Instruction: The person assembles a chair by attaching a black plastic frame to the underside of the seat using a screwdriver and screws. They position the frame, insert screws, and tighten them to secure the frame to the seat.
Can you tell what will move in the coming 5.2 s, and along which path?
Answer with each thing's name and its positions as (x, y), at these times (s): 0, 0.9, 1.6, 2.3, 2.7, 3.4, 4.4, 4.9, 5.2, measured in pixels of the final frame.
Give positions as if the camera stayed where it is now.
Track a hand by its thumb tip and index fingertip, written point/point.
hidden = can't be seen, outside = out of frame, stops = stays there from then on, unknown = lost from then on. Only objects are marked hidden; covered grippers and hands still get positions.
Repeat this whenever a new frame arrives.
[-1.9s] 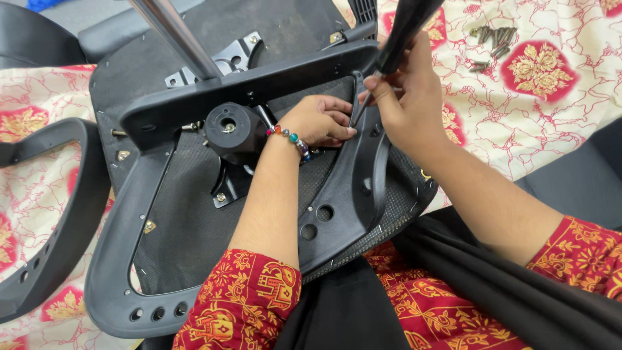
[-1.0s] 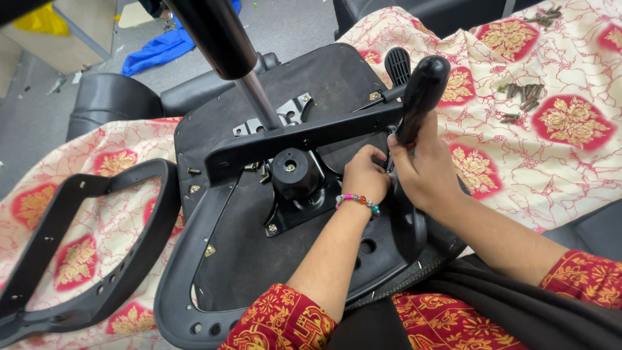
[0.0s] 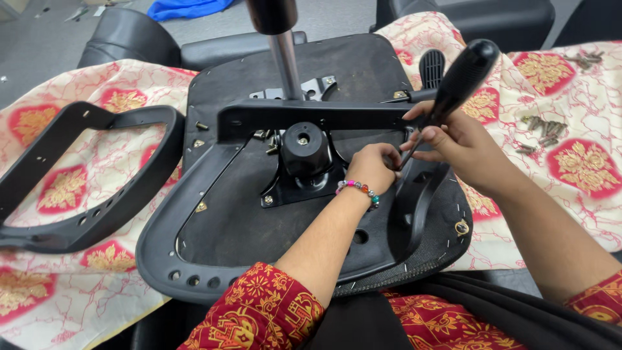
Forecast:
black-handled screwdriver: (448, 99) (430, 114) (460, 119) (444, 120) (440, 116) (444, 112) (439, 123) stops
right hand: (424, 130)/(415, 115) (414, 137)/(410, 125) (435, 131)/(426, 131) (420, 139)/(422, 131) (417, 135)/(416, 126) (418, 133)/(414, 124) (410, 137)/(412, 135) (405, 141)/(411, 137) (408, 136)/(418, 126)

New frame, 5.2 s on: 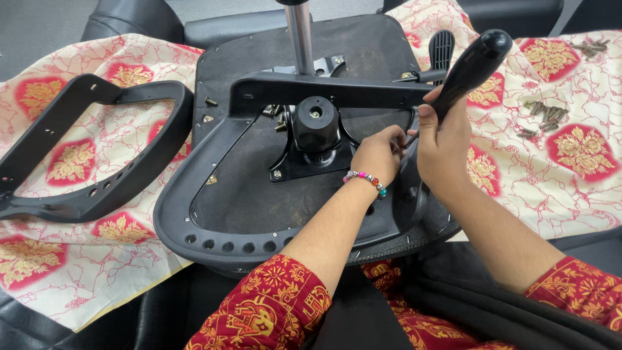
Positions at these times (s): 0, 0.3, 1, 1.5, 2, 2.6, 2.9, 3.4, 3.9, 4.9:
black-handled screwdriver: (454, 90) (452, 85) (431, 82) (483, 86) (478, 86) (466, 86) (450, 91) (456, 98) (449, 86) (447, 74)
left hand: (403, 153)/(402, 147) (399, 147)/(401, 144) (408, 167)/(405, 144) (405, 164)/(401, 136) (406, 165)/(400, 139) (407, 165)/(402, 145) (407, 155)/(405, 137) stops
right hand: (424, 101)/(433, 93) (420, 101)/(447, 75) (414, 114)/(431, 93) (452, 104)/(475, 87) (448, 108)/(470, 86) (438, 110)/(456, 94) (420, 114)/(442, 95) (429, 109)/(431, 109) (422, 105)/(420, 104) (449, 92)/(421, 97)

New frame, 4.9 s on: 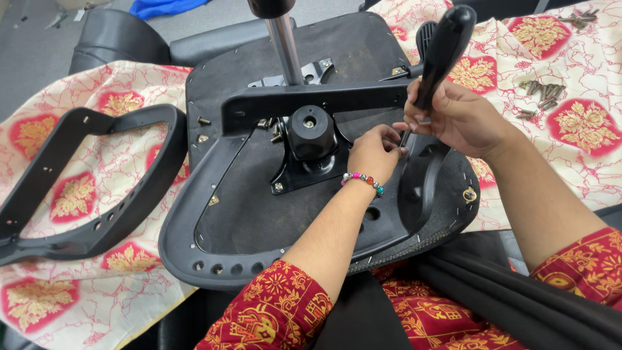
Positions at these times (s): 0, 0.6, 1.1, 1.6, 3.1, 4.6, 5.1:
black-handled screwdriver: (435, 72) (429, 78) (438, 69) (428, 81) (440, 79) (449, 78) (442, 86)
right hand: (439, 90)/(412, 97) (431, 83)/(415, 115) (422, 88)/(412, 82) (427, 101)/(405, 106) (413, 104)/(416, 93) (422, 92)/(433, 83) (428, 106)/(429, 87)

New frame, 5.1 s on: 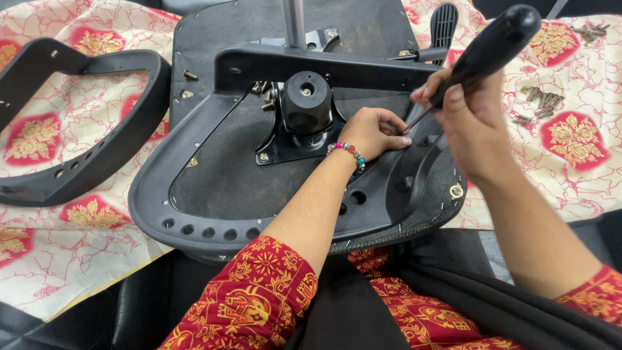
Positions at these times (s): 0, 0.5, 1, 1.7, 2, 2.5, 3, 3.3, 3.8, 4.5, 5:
black-handled screwdriver: (466, 70) (462, 61) (469, 61) (479, 73) (462, 68) (455, 68) (440, 48) (451, 51) (432, 32) (503, 59) (479, 85)
left hand: (408, 146)/(403, 133) (408, 145)/(403, 133) (409, 146)/(404, 135) (409, 147)/(405, 135) (408, 146)/(404, 134) (411, 143)/(406, 133) (409, 146)/(401, 139) (409, 145)/(402, 137) (410, 145)/(399, 136) (405, 137)/(407, 131) (395, 136)/(397, 128)
right hand: (449, 90)/(451, 71) (470, 71)/(446, 63) (510, 62)/(445, 88) (490, 48)/(466, 107) (529, 63)/(444, 83) (501, 47)/(438, 71) (477, 47)/(425, 70) (485, 43)/(432, 74) (431, 51)/(418, 60) (467, 62)/(488, 49) (445, 90)/(456, 84)

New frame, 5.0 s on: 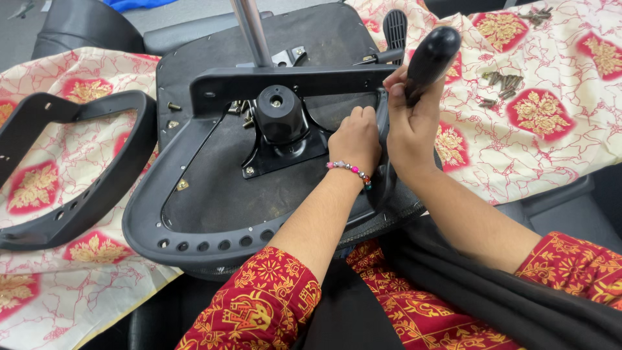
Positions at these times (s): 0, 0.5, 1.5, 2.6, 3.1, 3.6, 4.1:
black-handled screwdriver: (422, 74) (420, 101) (406, 106) (440, 96) (445, 85) (433, 84) (433, 84)
left hand: (369, 133)/(369, 126) (373, 127)/(370, 125) (377, 130)/(377, 124) (377, 137)/(365, 129) (379, 132)/(368, 137) (381, 130)/(369, 133) (394, 135)/(374, 147)
right hand: (393, 83)/(402, 76) (390, 96)/(397, 93) (383, 101)/(389, 101) (411, 92)/(412, 89) (401, 99)/(428, 72) (390, 100)/(417, 79) (397, 99)/(420, 77)

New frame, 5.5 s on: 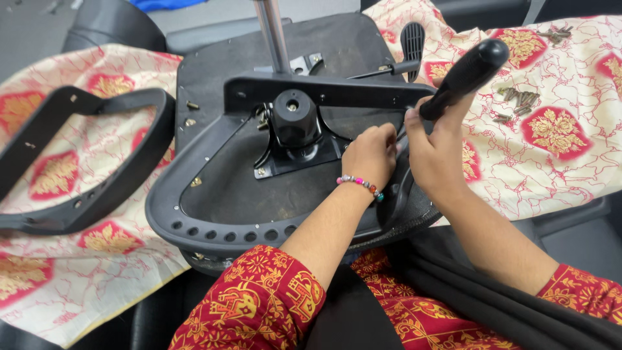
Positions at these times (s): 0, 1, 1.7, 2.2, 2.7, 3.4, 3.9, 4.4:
black-handled screwdriver: (451, 90) (457, 92) (448, 96) (436, 89) (405, 78) (443, 85) (433, 85) (442, 90)
right hand: (415, 110)/(444, 81) (415, 113)/(450, 80) (413, 115)/(442, 87) (413, 107)/(415, 90) (412, 95)/(401, 93) (417, 100)/(425, 86) (410, 103)/(420, 87) (414, 106)/(422, 91)

